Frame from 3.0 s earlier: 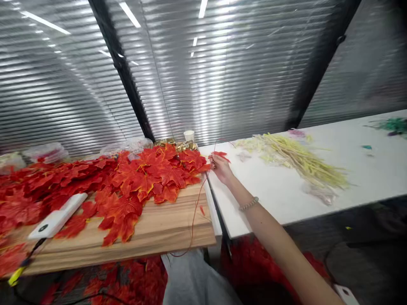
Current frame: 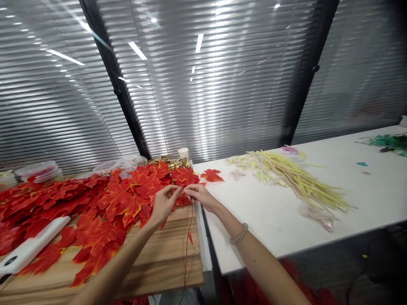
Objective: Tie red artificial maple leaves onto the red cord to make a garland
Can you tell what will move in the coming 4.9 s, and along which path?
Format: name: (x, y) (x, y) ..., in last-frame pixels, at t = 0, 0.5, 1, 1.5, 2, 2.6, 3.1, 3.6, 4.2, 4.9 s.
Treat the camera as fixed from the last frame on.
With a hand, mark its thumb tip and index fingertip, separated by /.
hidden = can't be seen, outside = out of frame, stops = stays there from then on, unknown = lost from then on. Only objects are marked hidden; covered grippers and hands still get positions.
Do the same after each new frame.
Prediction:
red cord: (189, 230) (194, 231) (196, 236) (194, 230) (194, 212) (188, 216) (188, 227) stops
red maple leaf sprig: hidden hidden (148, 185) (144, 174) (148, 166) (176, 192) stops
left hand: (180, 189)/(181, 190) (163, 200)/(164, 192) (160, 191)/(165, 189) (151, 162)/(140, 169) (164, 173)/(160, 173) (172, 185)/(179, 189) (181, 192)/(185, 191) (180, 191)/(182, 186) (182, 192)/(182, 190) (182, 194)/(182, 194)
right hand: (185, 191)/(185, 196) (187, 189)/(187, 194) (187, 192)/(187, 196) (186, 190)/(186, 195) (196, 177)/(194, 181) (186, 188)/(186, 194) (183, 192)/(186, 199) (185, 189)/(184, 194) (184, 192)/(181, 195) (184, 193)/(181, 196)

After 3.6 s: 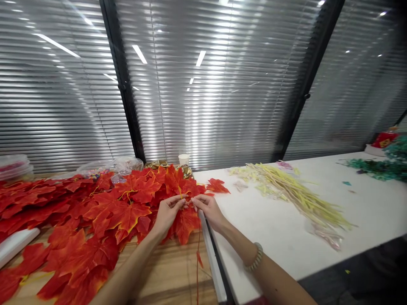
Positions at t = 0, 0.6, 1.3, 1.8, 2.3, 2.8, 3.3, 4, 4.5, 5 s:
red cord: (198, 241) (197, 243) (197, 245) (196, 246) (195, 247) (195, 247) (197, 247) (182, 250) (182, 250) (189, 239)
red maple leaf sprig: (184, 203) (185, 204) (183, 206) (184, 206) (183, 207) (184, 207) (182, 208) (183, 204) (184, 204) (192, 193)
left hand: (187, 200)/(188, 196) (190, 203)/(188, 200) (190, 204)/(188, 205) (190, 204)/(189, 205) (189, 205)/(189, 206) (190, 207)/(189, 208) (191, 209)/(189, 209) (187, 202)/(186, 203) (189, 204)/(188, 204) (179, 192)/(182, 191)
right hand: (193, 199)/(192, 204) (192, 202)/(187, 205) (192, 204)/(188, 207) (192, 205)/(188, 207) (192, 205)/(188, 208) (191, 206)/(189, 210) (190, 207)/(189, 212) (190, 208)/(188, 209) (187, 211)/(187, 215) (196, 198)/(196, 199)

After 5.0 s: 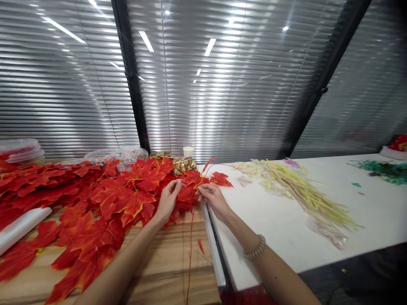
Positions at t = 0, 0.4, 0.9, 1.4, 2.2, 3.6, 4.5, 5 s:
red maple leaf sprig: (195, 184) (211, 178) (214, 178) (220, 177) (226, 176) (223, 178) stops
left hand: (183, 182)/(185, 182) (193, 190)/(197, 198) (199, 201)/(202, 199) (202, 208)/(206, 203) (201, 208)/(207, 203) (201, 202)/(202, 203) (202, 206)/(204, 205) (203, 208)/(204, 208)
right hand: (200, 189)/(199, 190) (209, 181)/(209, 183) (211, 180)/(211, 182) (217, 177)/(217, 179) (223, 176)/(223, 178) (223, 178)/(223, 180) (219, 179)/(221, 181) (218, 180)/(219, 180)

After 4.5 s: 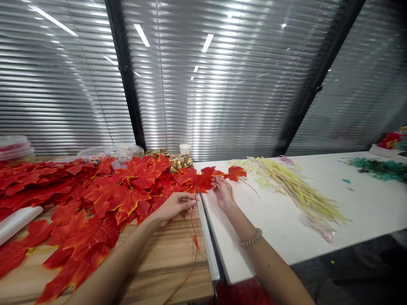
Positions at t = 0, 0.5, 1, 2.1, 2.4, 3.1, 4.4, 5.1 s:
left hand: (197, 203)/(199, 202) (198, 205)/(199, 205) (198, 206)/(199, 206) (200, 209)/(200, 210) (201, 209)/(200, 210) (201, 209)/(200, 211) (201, 209)/(197, 214) (201, 208)/(197, 213)

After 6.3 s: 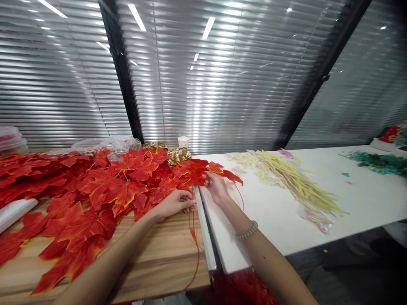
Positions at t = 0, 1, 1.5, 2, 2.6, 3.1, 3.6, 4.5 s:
red cord: (194, 219) (196, 219) (198, 219) (198, 219) (198, 218) (189, 219) (185, 217) (172, 221)
left hand: (198, 202)/(194, 207) (198, 202)/(194, 208) (198, 202)/(195, 208) (198, 202)/(195, 208) (198, 202)/(194, 208) (196, 195)/(193, 201) (193, 190)/(192, 192) (192, 187)/(191, 190)
right hand: (206, 172)/(207, 174) (202, 174)/(203, 175) (201, 175)/(201, 176) (199, 176)/(200, 176) (200, 176)/(200, 177) (200, 175)/(200, 175) stops

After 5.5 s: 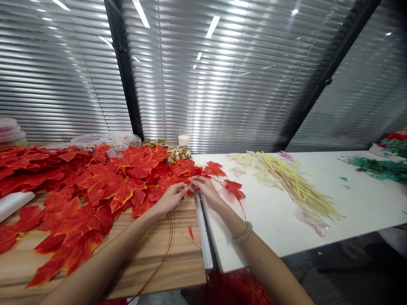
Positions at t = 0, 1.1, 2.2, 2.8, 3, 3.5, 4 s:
right hand: (191, 182)/(191, 182) (189, 185)/(188, 184) (187, 186)/(186, 186) (190, 188)/(185, 188) stops

